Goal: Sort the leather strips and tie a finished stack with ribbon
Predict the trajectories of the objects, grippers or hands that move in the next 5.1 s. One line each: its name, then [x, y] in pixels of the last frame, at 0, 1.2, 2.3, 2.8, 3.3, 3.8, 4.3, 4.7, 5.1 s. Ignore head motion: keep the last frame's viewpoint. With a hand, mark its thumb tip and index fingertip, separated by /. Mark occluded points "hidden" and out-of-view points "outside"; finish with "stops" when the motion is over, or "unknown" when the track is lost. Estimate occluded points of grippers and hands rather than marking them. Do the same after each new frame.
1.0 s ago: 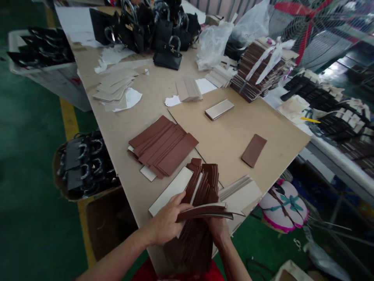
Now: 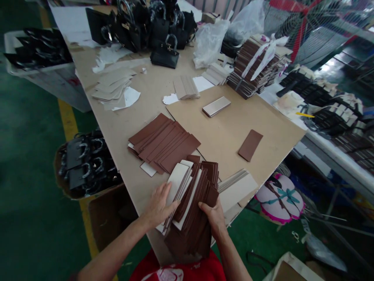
thick stack of brown leather strips: [195, 209] [183, 216] [199, 214] stops
left hand: [177, 201]/[171, 184] [178, 219]/[170, 197] [209, 227]/[182, 201] [209, 226]/[183, 201] [207, 226]/[182, 202] [207, 226]/[182, 201] stops
right hand: [201, 203]/[208, 193] [199, 209]/[200, 197] [214, 224]/[208, 209] [215, 224]/[209, 208] [218, 222]/[214, 203] [211, 221]/[209, 211] [216, 220]/[212, 206] [210, 222]/[208, 213] [213, 220]/[211, 206]

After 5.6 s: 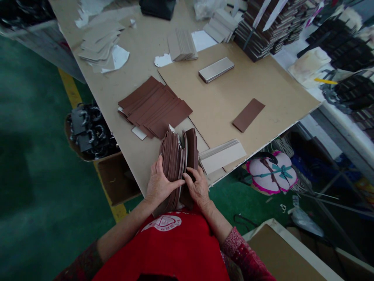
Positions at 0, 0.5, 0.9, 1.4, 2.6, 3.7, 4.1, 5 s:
left hand: [182, 179]/[161, 156] [180, 178]/[159, 156] [176, 177]/[159, 156] [175, 177]/[158, 156] [171, 176]/[155, 155] stops
right hand: [186, 174]/[186, 169] [191, 175]/[185, 167] [182, 175]/[184, 170] [184, 175]/[185, 169] [186, 177]/[181, 171] [184, 178]/[179, 169] [178, 176]/[178, 169] [182, 177]/[177, 169]

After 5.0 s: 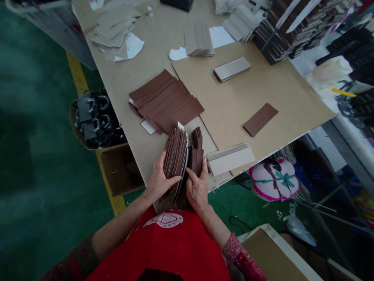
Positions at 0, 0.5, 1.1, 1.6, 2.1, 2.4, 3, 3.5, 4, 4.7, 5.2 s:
left hand: [178, 175]/[164, 152] [177, 174]/[164, 153] [176, 173]/[164, 153] [175, 173]/[165, 153] [175, 173]/[165, 152] [175, 173]/[165, 153] [175, 172]/[166, 153] [174, 171]/[166, 153] stops
right hand: [192, 178]/[187, 168] [185, 176]/[186, 168] [190, 178]/[188, 165] [183, 174]/[184, 170] [183, 175]/[184, 169] [186, 177]/[187, 164] [182, 173]/[182, 170] [183, 172]/[184, 167] [186, 175]/[183, 167] [181, 172]/[183, 168] [184, 174]/[180, 167]

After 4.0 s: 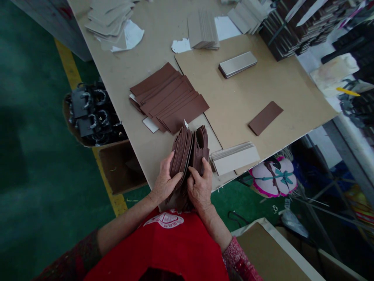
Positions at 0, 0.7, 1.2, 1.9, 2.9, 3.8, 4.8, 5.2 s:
right hand: [193, 176]/[190, 168] [189, 173]/[190, 169] [191, 175]/[187, 167] [188, 173]/[189, 167] [188, 172]/[189, 164] [184, 170]/[186, 166] stops

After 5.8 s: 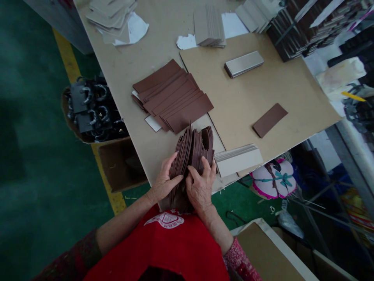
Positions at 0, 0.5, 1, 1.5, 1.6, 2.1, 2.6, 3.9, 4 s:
right hand: [192, 174]/[189, 167] [187, 171]/[189, 167] [190, 175]/[187, 165] [190, 173]/[188, 168] [190, 173]/[188, 168] [190, 173]/[188, 167] [184, 170]/[188, 168] [186, 171]/[189, 165] [188, 171]/[190, 161]

